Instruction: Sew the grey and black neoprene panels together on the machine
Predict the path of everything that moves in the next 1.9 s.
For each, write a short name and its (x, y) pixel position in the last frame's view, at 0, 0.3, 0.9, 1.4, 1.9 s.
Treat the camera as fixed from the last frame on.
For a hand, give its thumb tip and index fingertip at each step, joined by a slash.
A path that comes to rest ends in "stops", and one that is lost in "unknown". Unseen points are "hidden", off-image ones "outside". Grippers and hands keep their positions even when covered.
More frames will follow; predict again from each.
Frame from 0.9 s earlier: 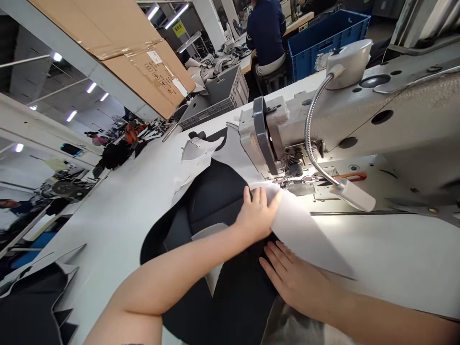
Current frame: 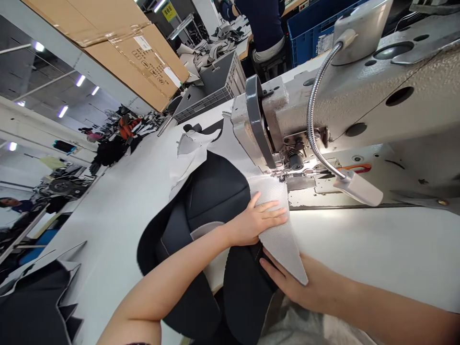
grey and black neoprene seat cover: (219, 211) (220, 206) (217, 198) (217, 194) (218, 183)
left hand: (259, 230)/(288, 221) (262, 220)/(288, 212) (282, 224)/(287, 218) (275, 213)/(283, 212) (277, 192)/(281, 192)

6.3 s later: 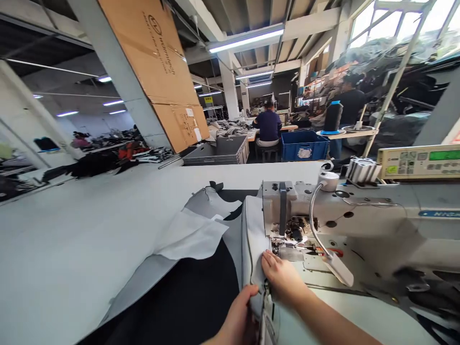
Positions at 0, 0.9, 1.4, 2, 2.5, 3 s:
grey and black neoprene seat cover: (208, 283) (201, 298) (207, 285) (206, 284) (205, 296) (212, 298)
right hand: (269, 269)/(260, 262) (280, 292)/(270, 278) (286, 269)/(275, 261) (286, 269)/(277, 261) (290, 275)/(278, 264) (291, 271)/(281, 261)

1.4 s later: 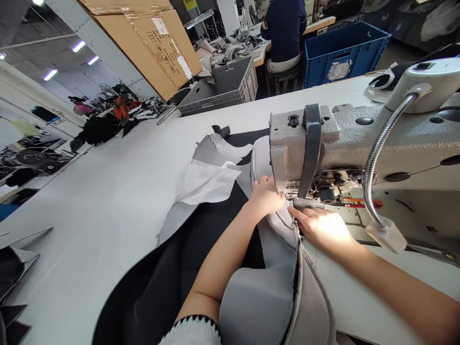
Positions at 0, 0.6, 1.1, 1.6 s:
grey and black neoprene seat cover: (219, 235) (219, 234) (218, 245) (225, 246)
left hand: (280, 193)/(282, 188) (283, 190)/(285, 183) (281, 216)/(286, 216) (286, 214)/(291, 211)

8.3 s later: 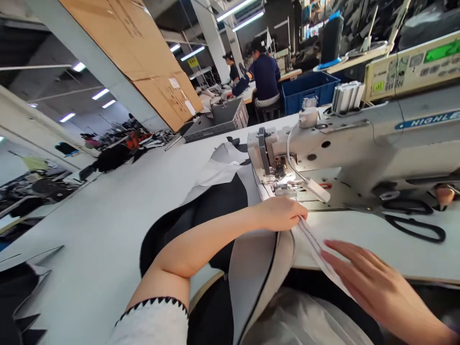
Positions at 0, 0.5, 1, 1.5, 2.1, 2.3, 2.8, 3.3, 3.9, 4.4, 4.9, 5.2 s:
grey and black neoprene seat cover: (226, 220) (222, 215) (225, 206) (228, 203) (225, 213) (222, 210) (222, 213) (222, 211) (216, 203) (223, 207) (225, 197) (225, 197)
white strip with blue lines: (320, 254) (307, 239) (295, 235) (291, 237) (290, 236) (289, 235) (290, 234) (289, 227) (290, 233) (290, 233) (290, 233) (300, 231)
left hand: (292, 213)/(300, 223) (280, 204)/(270, 204) (273, 205)/(268, 202) (268, 197)/(264, 202) (273, 203)/(274, 195) (274, 204)/(274, 203) (274, 200)/(274, 206) (269, 196)/(270, 204) (253, 214)/(255, 211) (262, 206)/(264, 198) (269, 224)/(277, 213) (276, 221)/(270, 203)

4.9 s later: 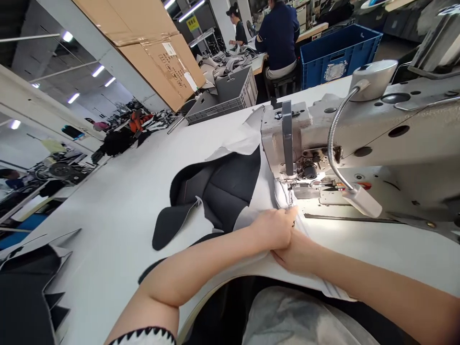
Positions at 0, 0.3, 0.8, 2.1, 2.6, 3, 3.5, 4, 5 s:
grey and black neoprene seat cover: (230, 196) (231, 198) (230, 198) (228, 199) (230, 197) (230, 194) (231, 192) (220, 200) (230, 205)
white strip with blue lines: (315, 254) (329, 252) (320, 249) (310, 248) (313, 248) (316, 249) (313, 247) (317, 263) (317, 251)
left hand: (284, 232)/(294, 218) (294, 230)/(286, 204) (293, 228)/(288, 208) (293, 226)/(290, 209) (292, 215)/(289, 201) (292, 212)/(289, 203) (286, 214)/(286, 203) (269, 273)/(259, 281) (289, 250)/(293, 217)
right hand: (273, 252)/(272, 251) (299, 225)/(309, 222) (315, 239)/(314, 251) (303, 203)/(290, 194) (298, 199)/(293, 195) (304, 205)/(291, 196) (302, 198)/(291, 194) (281, 209)/(280, 213) (320, 214)/(303, 206)

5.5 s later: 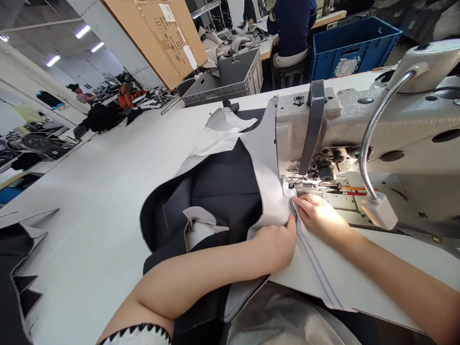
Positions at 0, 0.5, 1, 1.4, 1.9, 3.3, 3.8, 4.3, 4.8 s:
grey and black neoprene seat cover: (226, 196) (226, 188) (224, 186) (224, 183) (224, 180) (220, 179) (220, 179) (223, 168) (221, 168)
left hand: (284, 245)/(290, 214) (283, 230)/(289, 201) (284, 237)/(288, 205) (289, 228)/(293, 206) (268, 252)/(282, 221) (280, 226)/(283, 211) (280, 219)/(283, 226) (286, 197)/(284, 200) (284, 198)/(283, 205)
right hand: (299, 206)/(291, 201) (299, 200)/(292, 192) (299, 198)/(296, 192) (297, 201)/(290, 194) (305, 211)/(290, 206) (299, 203)/(294, 194) (299, 206)/(290, 201) (303, 207)/(290, 195) (311, 210)/(295, 200)

